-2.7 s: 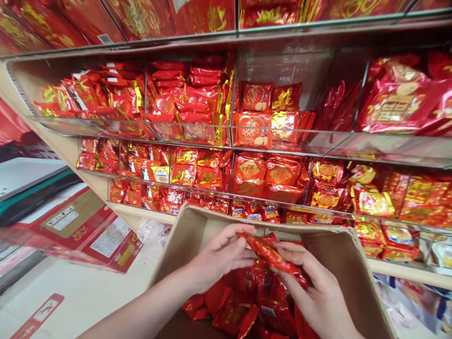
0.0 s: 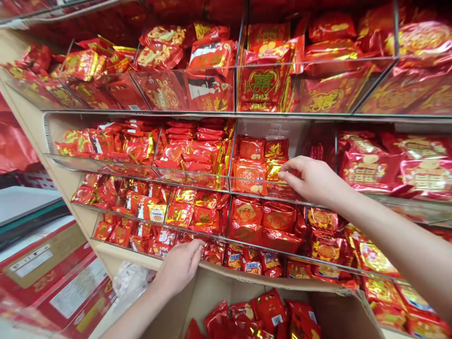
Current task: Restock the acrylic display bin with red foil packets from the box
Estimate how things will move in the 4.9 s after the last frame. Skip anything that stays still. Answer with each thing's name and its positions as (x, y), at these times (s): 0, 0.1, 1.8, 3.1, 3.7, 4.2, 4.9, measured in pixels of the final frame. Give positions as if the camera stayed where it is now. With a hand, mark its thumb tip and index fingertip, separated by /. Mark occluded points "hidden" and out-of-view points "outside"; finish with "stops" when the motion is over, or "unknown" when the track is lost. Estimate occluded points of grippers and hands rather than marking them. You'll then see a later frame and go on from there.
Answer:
open cardboard box: (254, 309) (256, 308) (243, 303) (208, 279) (252, 308) outside (265, 331)
orange-red biscuit packet: hidden hidden (285, 258) (255, 149) hidden hidden hidden
left hand: (199, 248)/(206, 248) (199, 249)/(205, 248) (204, 250)/(211, 245) (198, 257)/(199, 267) (200, 258)/(198, 271) (199, 262)/(205, 256) (247, 279)/(251, 257)
right hand: (281, 175)/(280, 178) (282, 168)/(280, 171) (314, 242)/(310, 214) (252, 139)/(262, 134) unknown

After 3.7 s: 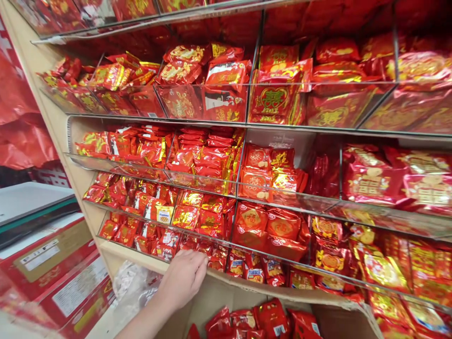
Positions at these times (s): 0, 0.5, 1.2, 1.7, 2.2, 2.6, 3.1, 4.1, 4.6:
open cardboard box: (258, 313) outside (275, 332) (275, 332) (254, 304) (217, 289) (224, 288) outside outside
orange-red biscuit packet: hidden hidden (267, 296) (265, 297) (283, 158) (262, 157) (260, 159) hidden hidden
left hand: (207, 260)/(204, 273) (206, 263)/(213, 259) (257, 282)/(259, 261) (267, 307)/(262, 267) (204, 252)/(206, 259) (201, 256)/(205, 263) (202, 257)/(204, 264) (207, 259)/(207, 267) (184, 291)/(188, 273)

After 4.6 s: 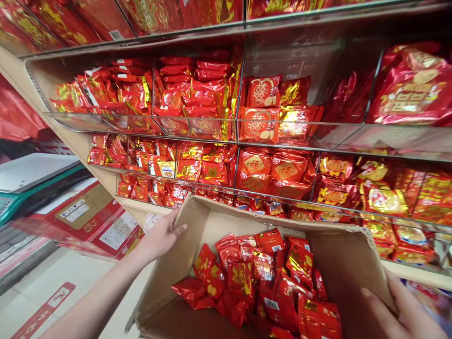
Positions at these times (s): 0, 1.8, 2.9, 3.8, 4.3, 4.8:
open cardboard box: (265, 278) (229, 243) (239, 230) (234, 226) (244, 237) (244, 248)
red and gold foil packet: hidden (285, 244) (325, 80) (292, 115) hidden hidden
left hand: (189, 224)/(192, 213) (279, 261)/(279, 225) (206, 190)/(210, 182) (202, 193)/(207, 193) (203, 195)/(207, 194) (218, 208)/(224, 193)

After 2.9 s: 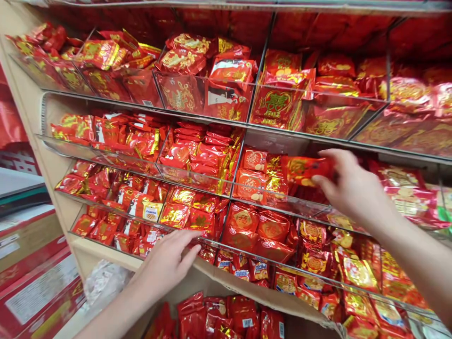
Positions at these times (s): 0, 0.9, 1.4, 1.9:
open cardboard box: (230, 309) (223, 299) (233, 318) outside
red and gold foil packet: (305, 170) (280, 182) hidden hidden
left hand: (198, 248)/(203, 237) (192, 249)/(196, 248) (193, 252)/(196, 251) (211, 277)/(218, 256)
right hand: (312, 179)/(319, 159) (284, 187)/(287, 176) unknown

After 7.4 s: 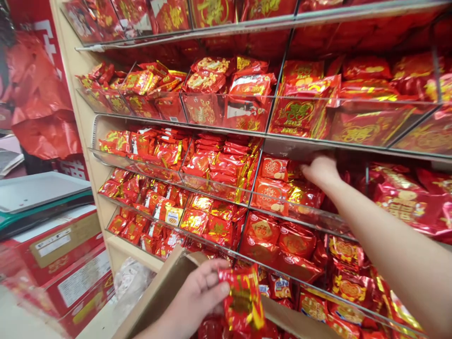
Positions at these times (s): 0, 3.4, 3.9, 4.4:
gold-edged red foil packet: (242, 299) (302, 172) stops
right hand: (302, 165)/(303, 164) (309, 174)/(309, 165) (312, 177)/(317, 163) (298, 229)/(292, 218)

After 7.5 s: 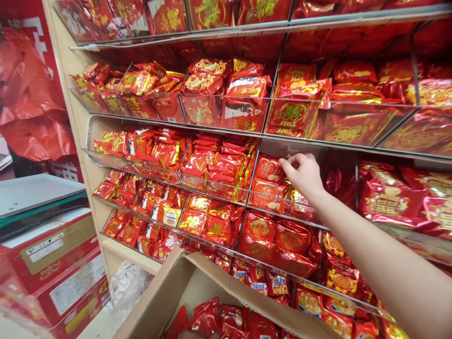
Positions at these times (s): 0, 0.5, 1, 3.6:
orange-red foil packet: hidden hidden outside (272, 170)

